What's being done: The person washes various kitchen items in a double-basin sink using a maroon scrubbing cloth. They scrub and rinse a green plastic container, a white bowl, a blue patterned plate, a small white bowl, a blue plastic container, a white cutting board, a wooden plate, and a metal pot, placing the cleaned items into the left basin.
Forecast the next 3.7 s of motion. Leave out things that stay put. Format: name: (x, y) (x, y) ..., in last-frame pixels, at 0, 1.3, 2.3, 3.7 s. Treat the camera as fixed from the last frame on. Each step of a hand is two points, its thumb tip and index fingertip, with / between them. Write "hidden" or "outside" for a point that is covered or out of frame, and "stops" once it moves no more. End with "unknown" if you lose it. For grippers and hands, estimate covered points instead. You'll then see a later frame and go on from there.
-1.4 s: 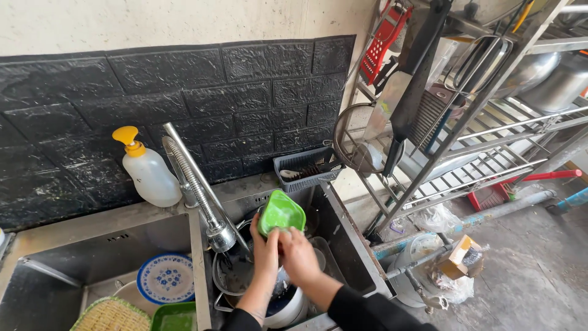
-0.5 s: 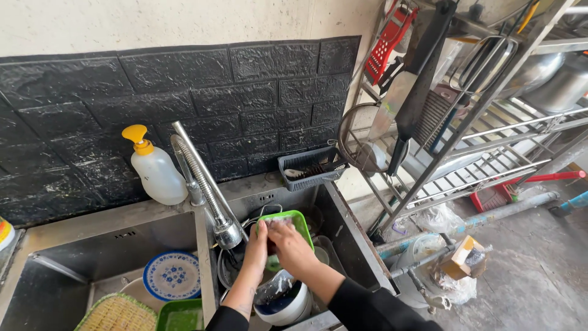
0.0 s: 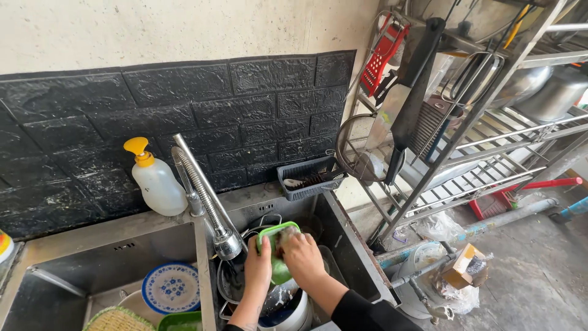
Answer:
green plastic container: (277, 248) (279, 251) (296, 231) outside
maroon scrubbing cloth: (288, 235) (317, 231) hidden (342, 283)
left hand: (262, 238)/(266, 240) (254, 239)/(272, 244) (300, 249)/(293, 257) (239, 260)/(241, 264)
right hand: (287, 254)/(280, 244) (302, 233)/(313, 229) (302, 231)/(295, 245) (351, 265)/(341, 270)

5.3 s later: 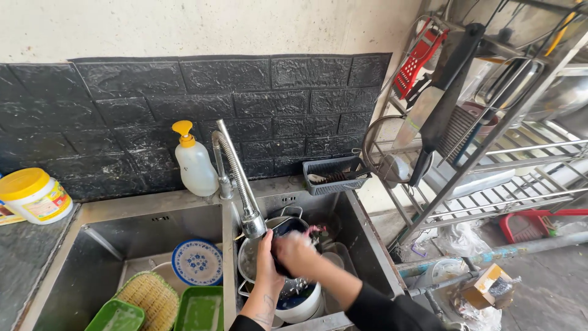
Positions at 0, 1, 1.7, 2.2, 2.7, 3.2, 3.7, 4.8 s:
maroon scrubbing cloth: (311, 235) hidden (293, 243) (333, 224) (322, 217) (324, 268) hidden (367, 240)
black plastic container: (288, 246) (298, 247) (315, 234) (313, 242) (307, 248) (308, 251) (306, 218) (151, 323)
left hand: (269, 231)/(275, 233) (283, 215)/(291, 229) (286, 221)/(286, 228) (291, 223)/(306, 232) (289, 225)/(290, 232) (292, 233)/(300, 239) (318, 240)/(311, 244) (263, 298)/(264, 306)
right hand: (291, 245)/(289, 241) (293, 255)/(282, 251) (285, 257)/(288, 232) (318, 218)/(317, 225) (307, 227)/(310, 231) (297, 216)/(298, 216) (310, 231)/(301, 235) (373, 228)/(362, 228)

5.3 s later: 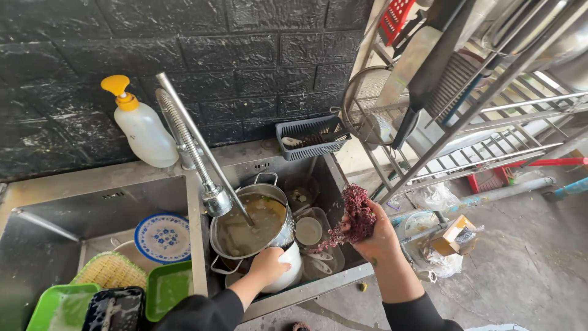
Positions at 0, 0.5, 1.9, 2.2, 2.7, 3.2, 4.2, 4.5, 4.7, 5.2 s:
maroon scrubbing cloth: (356, 215) (349, 212) (284, 180) (304, 201) hidden hidden (279, 226) (270, 228) (287, 221) (298, 187)
large white bowl: (283, 267) (292, 262) (292, 225) (278, 214) (280, 215) (295, 229) (280, 223) (291, 211) (284, 216) (292, 224)
left hand: (288, 266)/(275, 260) (288, 262)/(278, 259) (259, 203)/(272, 205) (242, 204)/(255, 204) (242, 203)/(258, 196) (269, 198)/(281, 205) (270, 202)/(269, 183) (273, 205)/(270, 180) (275, 207)/(269, 177) (266, 210)/(280, 181)
right hand: (364, 201)/(354, 202) (358, 200)/(346, 201) (289, 186)/(286, 179) (284, 241)/(287, 213) (315, 197)/(306, 181) (275, 174)/(269, 174) (296, 249)/(266, 229) (269, 246)/(271, 220) (287, 234)/(275, 220) (312, 182)/(271, 195)

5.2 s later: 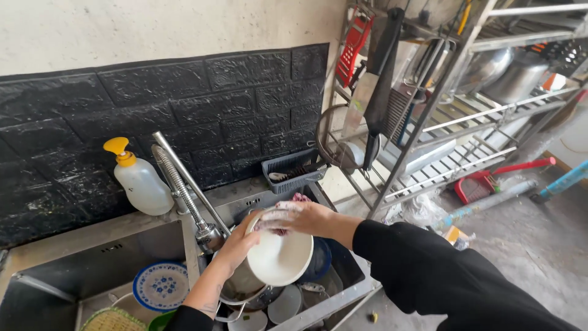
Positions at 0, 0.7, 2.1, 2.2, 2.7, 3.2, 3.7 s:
maroon scrubbing cloth: (286, 216) (259, 252) (267, 254) (253, 276) (268, 253) (281, 235) (327, 238)
large white bowl: (279, 248) (279, 229) (281, 263) (271, 260) (247, 280) (108, 305) (92, 313)
left hand: (256, 239)/(267, 212) (259, 233)/(249, 214) (253, 246)/(256, 231) (246, 249)/(250, 233) (221, 288)/(207, 269) (88, 317)/(69, 328) (106, 317)/outside
right hand: (299, 210)/(261, 226) (264, 265)/(256, 250) (259, 264)/(256, 251) (258, 293)/(249, 280) (218, 313)/(211, 303) (288, 238)/(284, 223) (327, 255)/(335, 238)

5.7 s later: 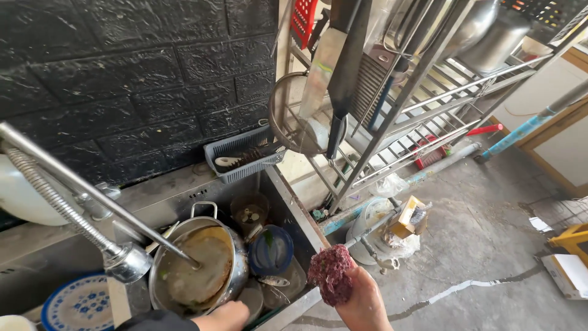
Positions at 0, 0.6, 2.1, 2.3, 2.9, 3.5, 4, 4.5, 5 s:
maroon scrubbing cloth: (332, 273) (237, 238) (217, 253) (204, 275) (212, 268) (192, 276) (209, 283) (279, 267) (271, 276)
small white bowl: hidden (245, 266) (211, 271) (199, 278) (214, 262) (197, 270) outside outside outside
small white bowl: (208, 329) (208, 329) (208, 329) (208, 329) (208, 329) (208, 329) (208, 329) (208, 329) (219, 324)
right hand: (345, 274)/(333, 252) (231, 244)/(226, 232) (201, 214)/(207, 236) (188, 277)/(205, 242) (223, 277)/(204, 260) (207, 290)/(194, 289) (206, 298)/(199, 284) (273, 274)/(272, 260) (272, 283)/(268, 267)

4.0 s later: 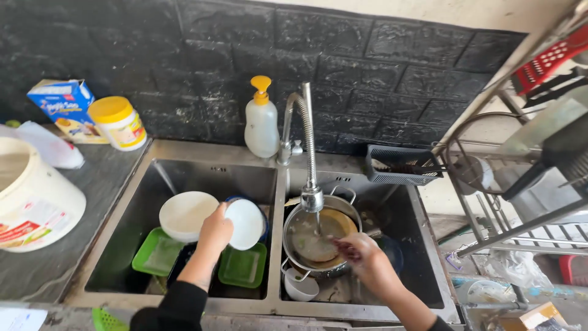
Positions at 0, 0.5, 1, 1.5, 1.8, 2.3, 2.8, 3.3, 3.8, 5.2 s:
maroon scrubbing cloth: (347, 248) (392, 274) (383, 277) (386, 267) (300, 230) (328, 228) (362, 210) (356, 217) (349, 224) (332, 231)
small white bowl: (243, 223) (245, 240) (247, 257) stops
small white bowl: (300, 285) (300, 285) (314, 288) (328, 291) (287, 268) (297, 246) (336, 227) (337, 220) (331, 234) (328, 225)
left hand: (225, 224)/(231, 207) (273, 244)/(266, 255) (305, 301)/(311, 300) (327, 296)/(327, 289) (284, 261)/(285, 263) (290, 245)/(291, 241) (326, 228)/(331, 222) (326, 219)/(328, 214) (333, 232)/(330, 227) (327, 222)/(325, 220)
right hand: (340, 258)/(340, 245) (384, 277)/(387, 265) (380, 284)/(384, 268) (377, 264)/(378, 254) (300, 232)/(300, 223) (321, 231)/(320, 220) (359, 211)/(348, 203) (350, 194)/(343, 190) (334, 214)/(339, 217) (338, 250)/(322, 231)

